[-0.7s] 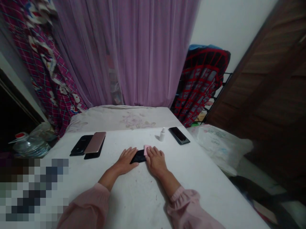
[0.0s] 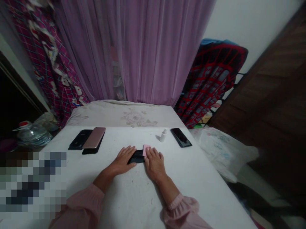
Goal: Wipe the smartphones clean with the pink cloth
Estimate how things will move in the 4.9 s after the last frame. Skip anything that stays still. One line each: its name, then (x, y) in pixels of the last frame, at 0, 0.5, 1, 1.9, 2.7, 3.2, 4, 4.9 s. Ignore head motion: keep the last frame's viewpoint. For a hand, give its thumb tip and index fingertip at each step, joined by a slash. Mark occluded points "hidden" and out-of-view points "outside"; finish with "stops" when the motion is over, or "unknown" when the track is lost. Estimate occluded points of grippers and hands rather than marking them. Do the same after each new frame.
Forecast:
white smartphone with black screen: (137, 156) (136, 159) (135, 161) (136, 160) (137, 160) (141, 163) (144, 161) (146, 161)
pink cloth: (146, 151) (144, 167) (133, 149) (139, 157) (142, 162) (158, 159) (154, 155) (144, 160)
left hand: (134, 163)/(136, 149) (134, 164)/(130, 149) (135, 166)/(130, 146) (135, 166)/(130, 146) (135, 166)/(130, 146) (136, 163)/(129, 149) (137, 170)/(137, 156) (137, 169)/(137, 157)
right hand: (146, 157)/(146, 148) (145, 174)/(143, 164) (134, 153)/(132, 147) (142, 165)/(139, 155) (145, 169)/(142, 159) (160, 160)/(159, 157) (151, 163)/(152, 154) (139, 173)/(141, 159)

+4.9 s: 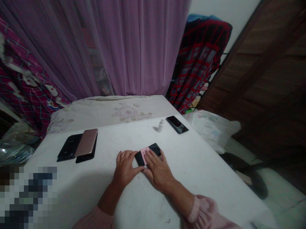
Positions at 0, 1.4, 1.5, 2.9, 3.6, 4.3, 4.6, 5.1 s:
pink cloth: (146, 155) (152, 152) (152, 151) (144, 152) (147, 154) (154, 149) (142, 154) (142, 154)
right hand: (144, 169)/(143, 154) (149, 163)/(149, 150) (148, 162)/(148, 149) (140, 168)/(140, 151) (146, 168)/(144, 153) (151, 161)/(150, 147) (140, 171)/(139, 154) (141, 170)/(140, 153)

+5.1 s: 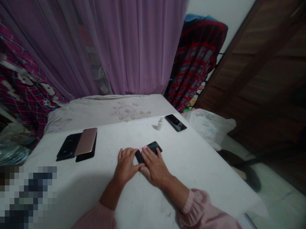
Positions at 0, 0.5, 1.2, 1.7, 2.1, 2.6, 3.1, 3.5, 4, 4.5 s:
white smartphone with black screen: (149, 152) (148, 152) (148, 148) (147, 147) stops
pink cloth: (142, 151) (155, 148) (145, 143) (154, 138) (146, 139) (147, 139) (139, 143) (153, 137) (151, 137) (158, 139)
left hand: (140, 162)/(139, 151) (142, 159)/(139, 150) (139, 151)/(138, 153) (137, 151)/(136, 151) (135, 150)/(137, 149) stops
right hand: (141, 167)/(140, 151) (157, 155)/(152, 146) (145, 156)/(143, 143) (153, 148)/(153, 137) (143, 152)/(143, 139) (147, 152)/(145, 140) (138, 157)/(138, 143) (152, 149)/(152, 136) (150, 150)/(149, 138) (157, 145)/(158, 134)

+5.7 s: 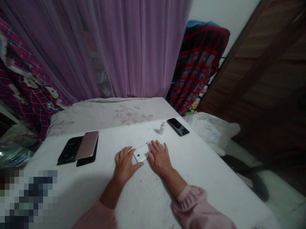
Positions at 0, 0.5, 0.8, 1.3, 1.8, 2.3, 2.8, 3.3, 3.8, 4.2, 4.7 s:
pink cloth: (150, 146) (151, 147) (140, 152) (147, 149) (153, 147) (156, 150) (145, 155) (143, 154) (155, 149) (156, 149) (150, 151)
right hand: (149, 153)/(148, 143) (151, 153)/(149, 144) (141, 160)/(139, 149) (146, 155)/(144, 146) (154, 154)/(153, 145) (155, 159)/(154, 147) (143, 166)/(143, 151) (138, 170)/(139, 152) (158, 160)/(155, 150) (156, 156)/(154, 155) (150, 157)/(148, 156)

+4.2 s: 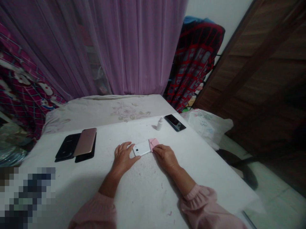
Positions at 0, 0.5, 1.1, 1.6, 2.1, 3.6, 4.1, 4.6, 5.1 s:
pink cloth: (153, 144) (148, 146) (151, 143) (148, 143) (147, 141) (143, 148) (152, 138) (152, 138) (155, 143)
right hand: (154, 150)/(151, 150) (148, 151)/(146, 150) (155, 147)/(152, 146) (146, 155)/(145, 143) (147, 150)/(145, 139) (140, 165)/(137, 152) (149, 146)/(148, 138) (151, 146)/(150, 138) (155, 154)/(152, 144)

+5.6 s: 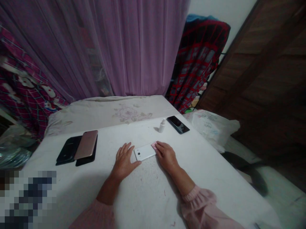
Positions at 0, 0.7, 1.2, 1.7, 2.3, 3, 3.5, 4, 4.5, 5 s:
pink cloth: (155, 146) (148, 149) (149, 161) (149, 138) (161, 141) (151, 137) (150, 136) (159, 144) (148, 144) (146, 143)
left hand: (138, 161)/(135, 148) (138, 161)/(136, 149) (133, 152)/(134, 146) (156, 168)/(148, 153) (139, 159)/(146, 150) (140, 153)/(139, 143) (141, 153)/(140, 143) (140, 155)/(137, 142) (136, 156)/(134, 146) (136, 157)/(132, 142)
right hand: (156, 148)/(153, 144) (150, 152)/(145, 150) (152, 160)/(147, 159) (151, 138)/(148, 138) (164, 140)/(160, 139) (151, 136)/(149, 137) (151, 135)/(149, 136) (160, 138)/(156, 141) (149, 153)/(147, 143) (145, 151)/(145, 142)

